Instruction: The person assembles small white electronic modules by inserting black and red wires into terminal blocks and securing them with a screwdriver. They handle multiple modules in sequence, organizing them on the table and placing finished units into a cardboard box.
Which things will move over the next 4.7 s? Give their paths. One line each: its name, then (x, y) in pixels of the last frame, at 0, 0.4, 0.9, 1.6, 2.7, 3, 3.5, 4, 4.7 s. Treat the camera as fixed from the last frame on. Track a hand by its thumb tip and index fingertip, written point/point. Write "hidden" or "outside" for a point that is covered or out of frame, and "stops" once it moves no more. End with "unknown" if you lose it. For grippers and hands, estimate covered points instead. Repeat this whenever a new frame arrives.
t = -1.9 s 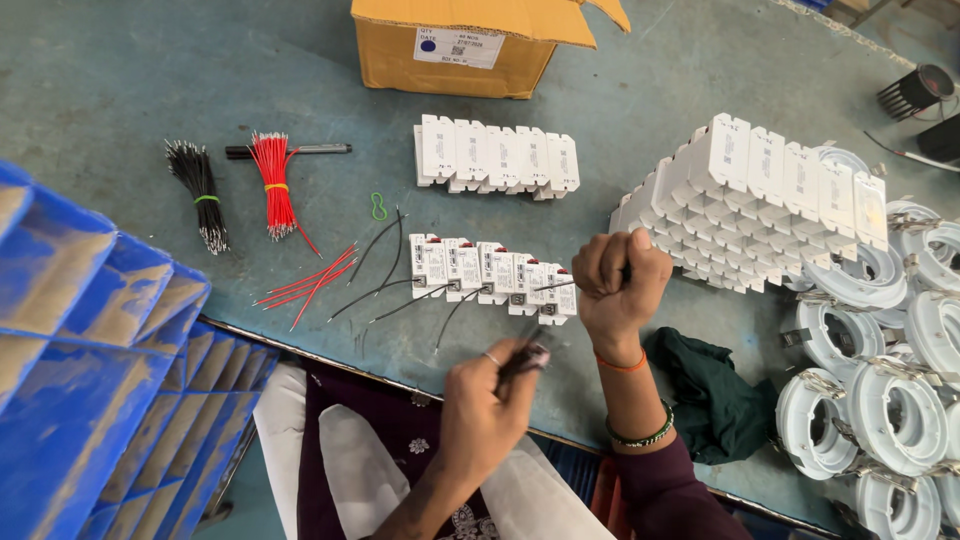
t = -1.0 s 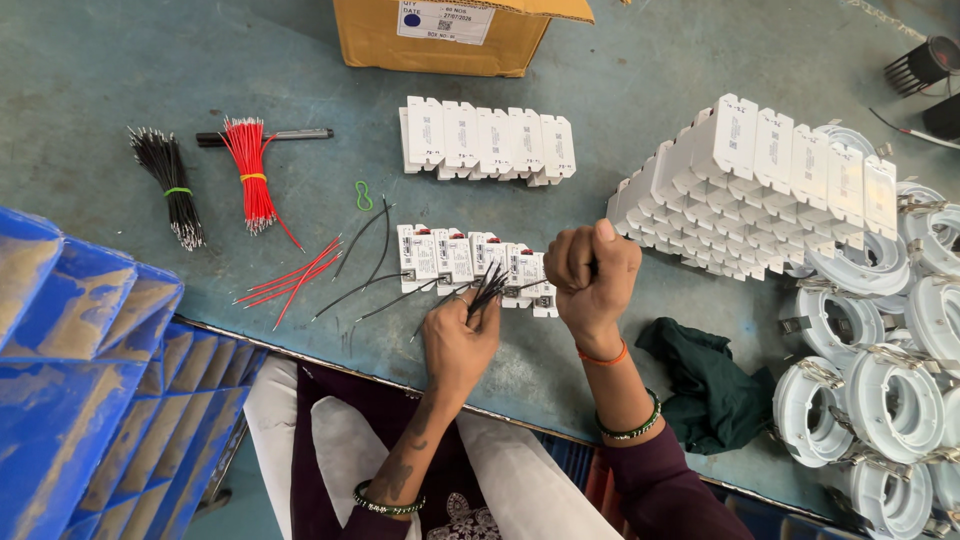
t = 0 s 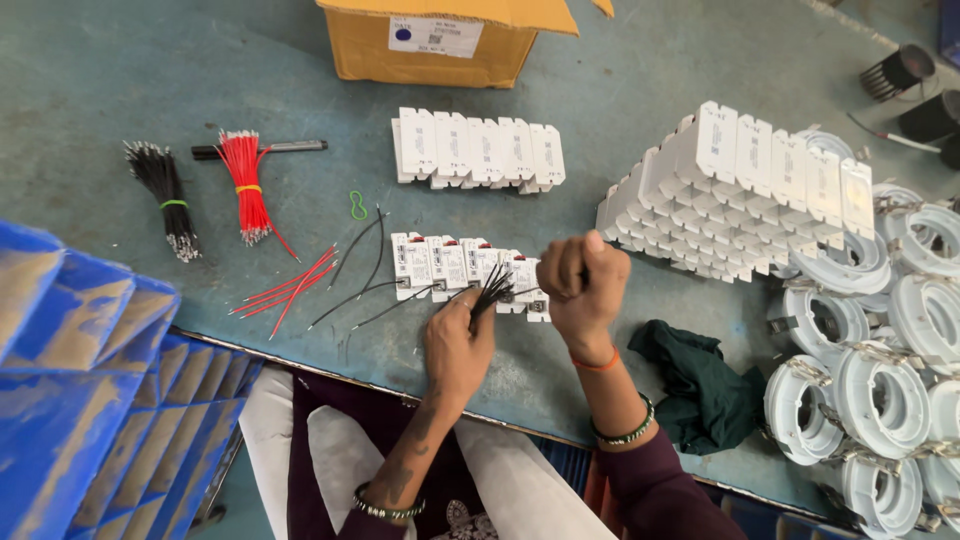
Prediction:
green-handled screwdriver: (555, 283) (547, 280) (602, 286) (574, 286) (570, 289) (569, 289) (567, 284) (567, 273) (566, 272)
loose bunch of black wires: (489, 295) (436, 319) (512, 315) (502, 314) (521, 317) (524, 318) (502, 318) (282, 277) (370, 215)
left hand: (489, 304)/(487, 297) (440, 332)/(432, 316) (525, 322)/(523, 318) (509, 321)/(505, 327) (510, 322)/(515, 310) (513, 323)/(518, 310) (493, 330)/(495, 314) (312, 287)/(310, 295) (364, 234)/(360, 205)
right hand: (599, 237)/(582, 290) (584, 231)/(571, 283) (657, 229)/(641, 286) (615, 229)/(604, 286) (607, 231)/(595, 289) (604, 230)/(594, 288) (605, 225)/(593, 279) (608, 214)/(597, 267) (605, 212)/(594, 264)

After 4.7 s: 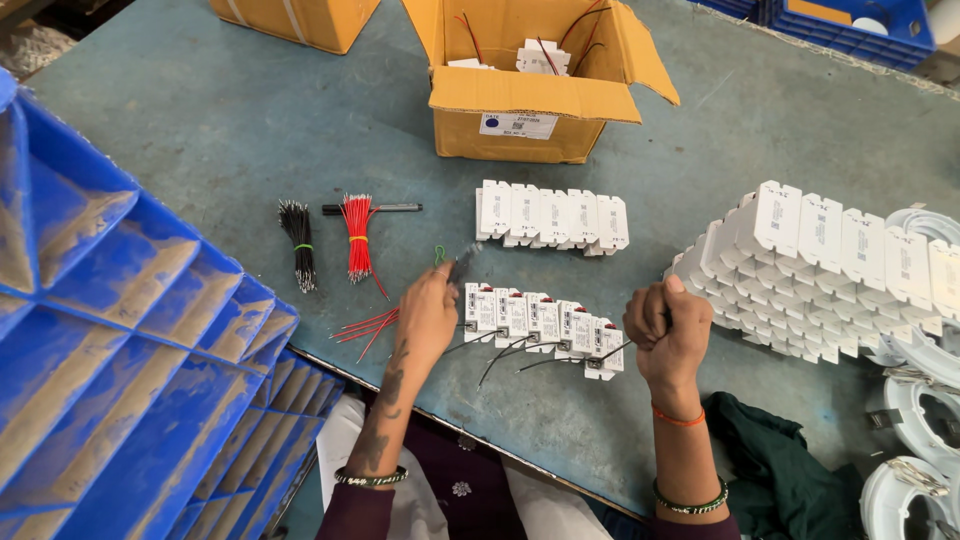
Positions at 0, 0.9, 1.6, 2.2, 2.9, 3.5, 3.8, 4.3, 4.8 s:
green-handled screwdriver: (638, 337) (644, 335) (649, 334) (649, 335) (664, 359) (651, 369) (653, 372) (640, 371) (633, 375)
loose bunch of black wires: (458, 270) (450, 307) stops
small bunch of red wires: (370, 327) (388, 315) (373, 302) (416, 327) (558, 384) (574, 381) (579, 380) stops
left hand: (449, 286)/(448, 261) (396, 335)/(378, 308) (362, 321)/(362, 318) (419, 329)/(427, 336) (578, 394)/(582, 387) (577, 386)/(575, 381) (580, 386)/(577, 383) stops
right hand: (679, 282)/(667, 332) (688, 278)/(675, 329) (692, 277)/(678, 327) (691, 277)/(679, 328) (718, 304)/(699, 359) (699, 323)/(680, 377) (707, 327)/(685, 380) (688, 329)/(670, 383) (679, 336)/(663, 388)

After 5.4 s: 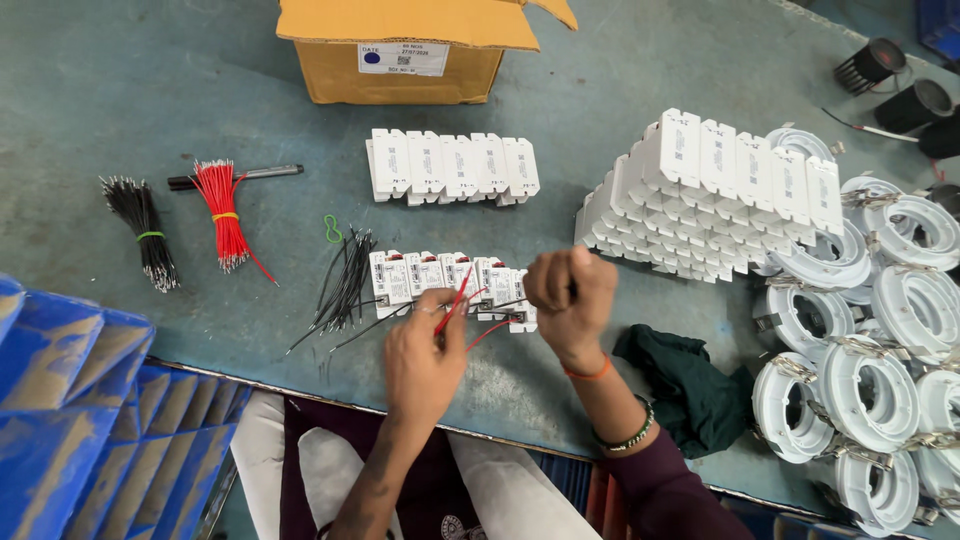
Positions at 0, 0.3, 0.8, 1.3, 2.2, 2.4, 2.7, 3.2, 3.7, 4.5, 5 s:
green-handled screwdriver: (538, 297) (537, 293) (532, 290) (528, 295) (527, 287) (509, 278) (498, 273) (496, 274) (494, 280) (493, 285) (479, 267)
small bunch of red wires: (451, 307) (467, 306) (467, 307) (472, 312) (374, 305) (399, 309) (436, 303) (437, 306) (443, 306) (440, 314) (374, 289)
left hand: (463, 306)/(458, 300) (473, 310)/(468, 300) (464, 314)/(463, 302) (469, 321)/(468, 309) (384, 308)/(378, 290) (410, 301)/(408, 293) (439, 305)/(438, 293) (439, 308)/(439, 301) (444, 306)/(443, 299) (442, 312)/(442, 307) (375, 289)/(375, 283)
right hand: (587, 253)/(571, 305) (585, 244)/(568, 294) (576, 241)/(561, 291) (568, 249)/(553, 299) (567, 233)/(555, 286) (551, 227)/(540, 280) (532, 217)/(525, 271) (530, 218)/(523, 273) (526, 221)/(523, 278) (522, 233)/(519, 288) (513, 210)/(507, 265)

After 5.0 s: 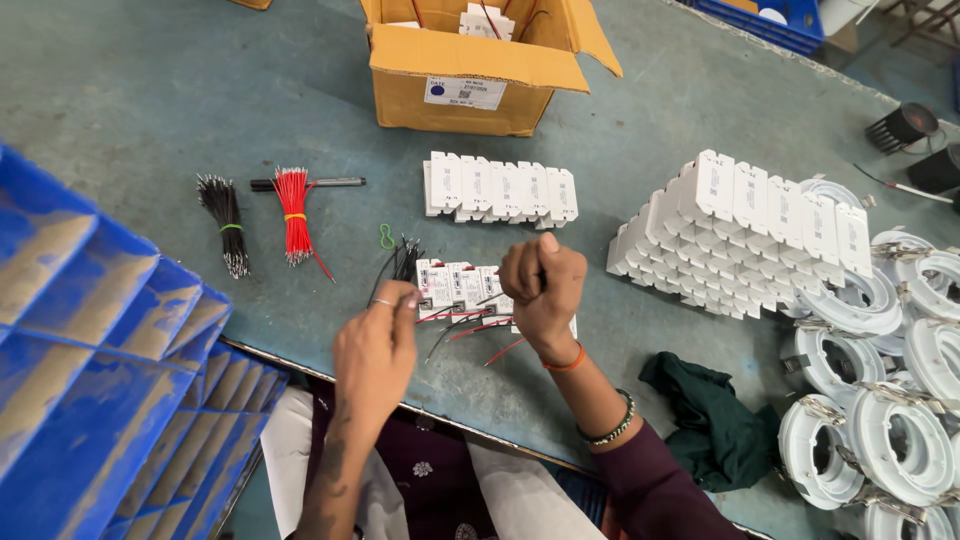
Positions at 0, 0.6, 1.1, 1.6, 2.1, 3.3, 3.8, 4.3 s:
green-handled screwdriver: (513, 289) (492, 285) (490, 288) (492, 299) (489, 295) hidden hidden hidden
small bunch of red wires: (411, 303) (446, 317) (450, 322) (466, 331) (443, 322) hidden hidden hidden
left hand: (412, 302)/(412, 298) (441, 316)/(442, 308) (444, 316)/(447, 312) (464, 328)/(464, 330) (451, 322)/(449, 313) unknown
right hand: (550, 239)/(539, 291) (520, 231)/(515, 285) (516, 232)/(511, 286) (519, 243)/(515, 299) (514, 242)/(509, 295) (403, 304)/(393, 287) (403, 315)/(399, 302) (404, 341)/(404, 331)

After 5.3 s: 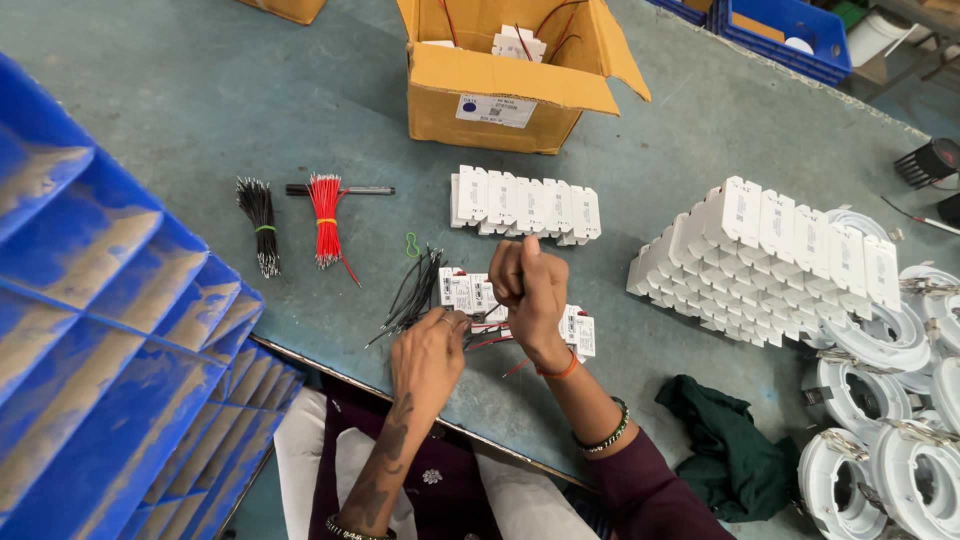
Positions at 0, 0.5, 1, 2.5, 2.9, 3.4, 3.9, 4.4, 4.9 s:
green-handled screwdriver: (507, 297) (506, 297) (504, 301) (485, 287) (438, 240) (421, 236) (468, 245) (469, 260) (462, 275)
single red wire: (350, 270) (350, 270) (350, 270) (348, 268) (335, 257) (376, 289) (406, 273) (430, 301) (429, 311)
left hand: (464, 324)/(462, 321) (458, 326)/(458, 319) (461, 329)/(462, 324) (363, 273)/(352, 284) (355, 271)/(352, 275) (375, 331)/(362, 336) (397, 286)/(404, 272) (421, 304)/(421, 297) (420, 314)/(420, 307)
right hand: (536, 243)/(523, 293) (533, 241)/(522, 292) (530, 244)/(522, 294) (484, 238)/(489, 282) (334, 246)/(326, 231) (375, 243)/(379, 245) (419, 245)/(415, 241) (461, 194)/(441, 233) (459, 207)/(453, 267)

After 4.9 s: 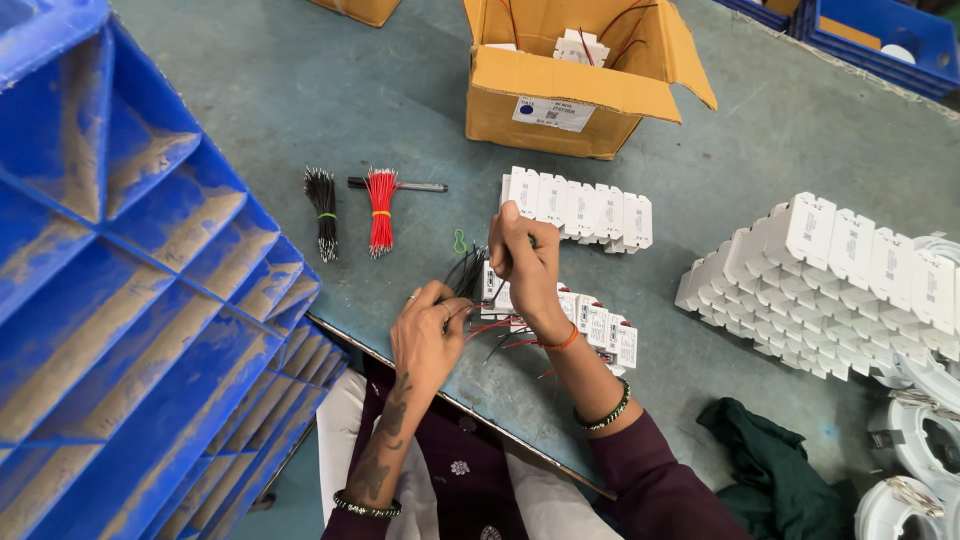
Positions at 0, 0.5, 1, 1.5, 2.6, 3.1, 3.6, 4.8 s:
green-handled screwdriver: (511, 274) (510, 277) (512, 278) (513, 285) (635, 286) (637, 366) (613, 364) (586, 352)
single red wire: (475, 307) (476, 308) (479, 309) (484, 315) (476, 299) (498, 316) hidden (506, 319)
white electronic module: (594, 324) (594, 324) (594, 324) (594, 324) (594, 324) (594, 324) (599, 317) (618, 312)
left hand: (466, 310)/(467, 303) (467, 311)/(470, 303) (471, 310)/(473, 302) (479, 312)/(481, 304) (459, 286)/(455, 268) (510, 334)/(488, 300) (530, 363)/(487, 336) (501, 325)/(501, 314)
right hand: (515, 207)/(503, 267) (515, 213)/(501, 270) (520, 213)/(504, 270) (518, 220)/(509, 278) (603, 260)/(608, 290) (570, 366)/(568, 324) (553, 368)/(542, 342) (569, 357)/(582, 339)

